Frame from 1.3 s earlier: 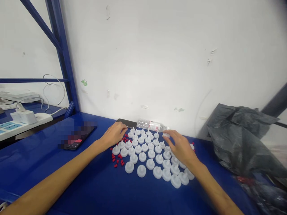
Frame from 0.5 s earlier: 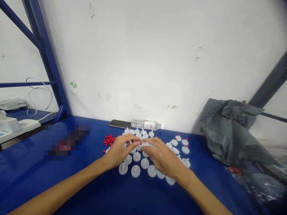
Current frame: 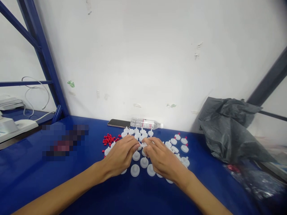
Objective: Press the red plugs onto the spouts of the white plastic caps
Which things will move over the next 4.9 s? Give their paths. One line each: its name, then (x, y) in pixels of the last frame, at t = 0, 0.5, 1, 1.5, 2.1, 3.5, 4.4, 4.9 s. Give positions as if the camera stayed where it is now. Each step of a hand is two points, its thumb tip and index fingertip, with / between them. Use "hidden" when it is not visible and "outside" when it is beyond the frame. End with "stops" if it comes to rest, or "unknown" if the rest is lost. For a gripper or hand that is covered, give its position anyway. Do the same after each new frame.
white plastic spout cap: (144, 145) (151, 138) (168, 132) hidden hidden (166, 138) stops
white plastic spout cap: hidden hidden hidden hidden (150, 132) (139, 138) hidden hidden
small red plug: (144, 138) (147, 135) (168, 128) hidden hidden (167, 134) stops
left hand: (138, 145)/(137, 153) (133, 136)/(135, 139) (118, 131)/(119, 135) (117, 135)/(119, 138) (117, 131)/(118, 134) (132, 139)/(134, 142) (113, 130)/(113, 132) (108, 133)/(109, 135)
right hand: (158, 156)/(145, 155) (155, 144)/(148, 144) (168, 132)/(165, 132) unknown

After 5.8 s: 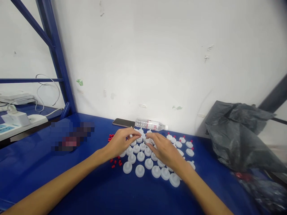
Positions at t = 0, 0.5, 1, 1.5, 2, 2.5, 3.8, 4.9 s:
white plastic spout cap: (149, 140) (145, 139) (143, 141) (159, 131) hidden hidden hidden (164, 137)
white plastic spout cap: hidden hidden hidden hidden hidden (163, 136) (149, 143) (147, 143)
small red plug: (141, 136) (141, 139) (148, 134) (155, 129) hidden hidden hidden (165, 134)
small red plug: hidden hidden hidden hidden hidden (125, 135) (145, 142) (143, 140)
left hand: (140, 137)/(142, 137) (139, 139)/(141, 141) (137, 140)/(136, 147) (123, 127)/(123, 132) (126, 134)/(125, 135) (126, 135)/(125, 137) (143, 143)/(147, 143) (141, 140)/(141, 145)
right hand: (149, 143)/(144, 138) (150, 144)/(144, 147) (149, 146)/(144, 151) (160, 134)/(154, 132) (164, 134)/(161, 135) (165, 135)/(163, 136) (148, 143)/(147, 142) (147, 144)/(144, 140)

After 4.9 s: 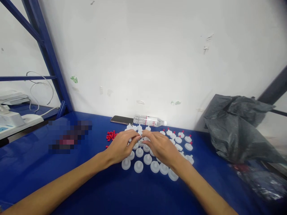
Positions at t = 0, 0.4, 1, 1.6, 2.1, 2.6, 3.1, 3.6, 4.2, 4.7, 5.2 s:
white plastic spout cap: (145, 139) (143, 141) (142, 140) (176, 125) hidden hidden hidden hidden hidden hidden hidden
white plastic spout cap: hidden hidden hidden hidden hidden hidden hidden (150, 127) (151, 135) (147, 139) (143, 139)
small red plug: hidden hidden hidden hidden hidden hidden hidden hidden (130, 125) (141, 137) (138, 136)
left hand: (139, 137)/(139, 142) (136, 140)/(136, 145) (136, 139)/(136, 145) (123, 125)/(124, 127) unknown
right hand: (145, 140)/(141, 136) (148, 141)/(143, 145) (145, 143)/(142, 148) (175, 122)/(169, 121) (169, 127)/(168, 119) (168, 122)/(165, 126) (157, 123)/(153, 127) (150, 127)/(150, 128) (151, 138)/(147, 133) (147, 143)/(145, 141) (143, 143)/(140, 141)

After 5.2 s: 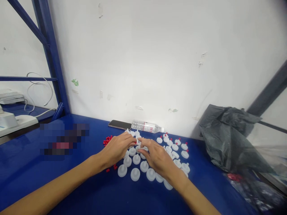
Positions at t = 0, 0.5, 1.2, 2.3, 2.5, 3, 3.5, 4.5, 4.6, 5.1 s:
white plastic spout cap: (141, 145) (141, 140) (176, 135) hidden hidden hidden hidden hidden hidden hidden
white plastic spout cap: hidden hidden hidden hidden (152, 145) (154, 140) (145, 146) (141, 147) (140, 148) (158, 138)
small red plug: hidden hidden hidden hidden hidden (124, 128) (138, 143) (138, 144) hidden hidden
left hand: (134, 143)/(136, 144) (134, 138)/(137, 140) (116, 127)/(117, 129) (111, 135)/(113, 139) (112, 135)/(113, 139) (124, 129)/(124, 131) (138, 142)/(139, 144) (136, 144)/(136, 150) (137, 143)/(137, 149) (118, 127)/(121, 128)
right hand: (141, 150)/(139, 148) (146, 144)/(139, 144) (177, 134)/(174, 137) (152, 146)/(146, 146) (152, 145)/(149, 142) (153, 144)/(153, 145) (144, 152)/(145, 151) (144, 152)/(139, 154) (143, 151)/(138, 153) (159, 139)/(155, 135)

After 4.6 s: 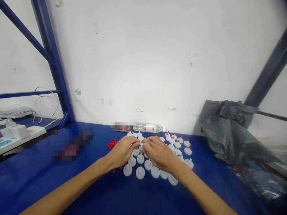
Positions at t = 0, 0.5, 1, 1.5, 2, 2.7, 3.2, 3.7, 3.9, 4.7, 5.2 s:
white plastic spout cap: (143, 147) (160, 137) hidden hidden hidden hidden hidden hidden hidden hidden hidden
white plastic spout cap: hidden (156, 150) (156, 150) (156, 150) (157, 139) (148, 148) (148, 149) (148, 148) (147, 148) (147, 147) (181, 129)
small red plug: hidden hidden hidden hidden hidden (144, 146) (143, 145) (142, 145) (142, 145) (163, 133) (176, 126)
left hand: (139, 143)/(140, 149) (120, 130)/(124, 130) (118, 136)/(119, 137) (116, 139)/(118, 141) (120, 136)/(121, 138) (143, 147)/(145, 149) (142, 145)/(144, 147) (142, 145)/(143, 145) (141, 146)/(142, 148) (140, 146)/(141, 154) (118, 129)/(120, 132)
right hand: (145, 150)/(142, 152) (160, 138)/(156, 135) (158, 142)/(154, 140) (156, 148)/(156, 148) (157, 141)/(156, 141) (145, 152)/(147, 147) (144, 152)/(147, 147) (144, 151)/(144, 143) (145, 150)/(143, 144) (145, 153)/(139, 148) (177, 127)/(177, 127)

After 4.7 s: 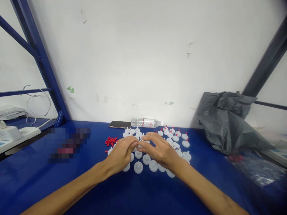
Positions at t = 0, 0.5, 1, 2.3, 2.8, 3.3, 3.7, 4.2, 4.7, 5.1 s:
white plastic spout cap: (143, 142) (178, 122) (183, 136) hidden hidden hidden hidden hidden hidden hidden
white plastic spout cap: hidden hidden (164, 143) (164, 142) (151, 138) (145, 142) (143, 144) (142, 144) (140, 141) (139, 139)
small red plug: (160, 128) (173, 120) (180, 132) hidden hidden hidden hidden hidden hidden hidden
small red plug: hidden hidden hidden hidden (136, 136) (140, 141) (138, 142) hidden hidden hidden
left hand: (137, 142)/(138, 149) (114, 126)/(116, 129) (113, 132)/(108, 137) (118, 127)/(120, 127) (134, 138)/(138, 137) (138, 143)/(141, 140) (138, 143)/(136, 148) (136, 138)/(133, 147) (137, 140)/(131, 149) (138, 139)/(134, 149)
right hand: (142, 148)/(135, 144) (174, 121)/(174, 120) (181, 131)/(181, 133) (164, 140)/(166, 142) (149, 141)/(148, 140) (141, 149)/(143, 139) (139, 151)/(140, 146) (142, 148)/(137, 140) (146, 149)/(133, 146) (145, 145)/(135, 143)

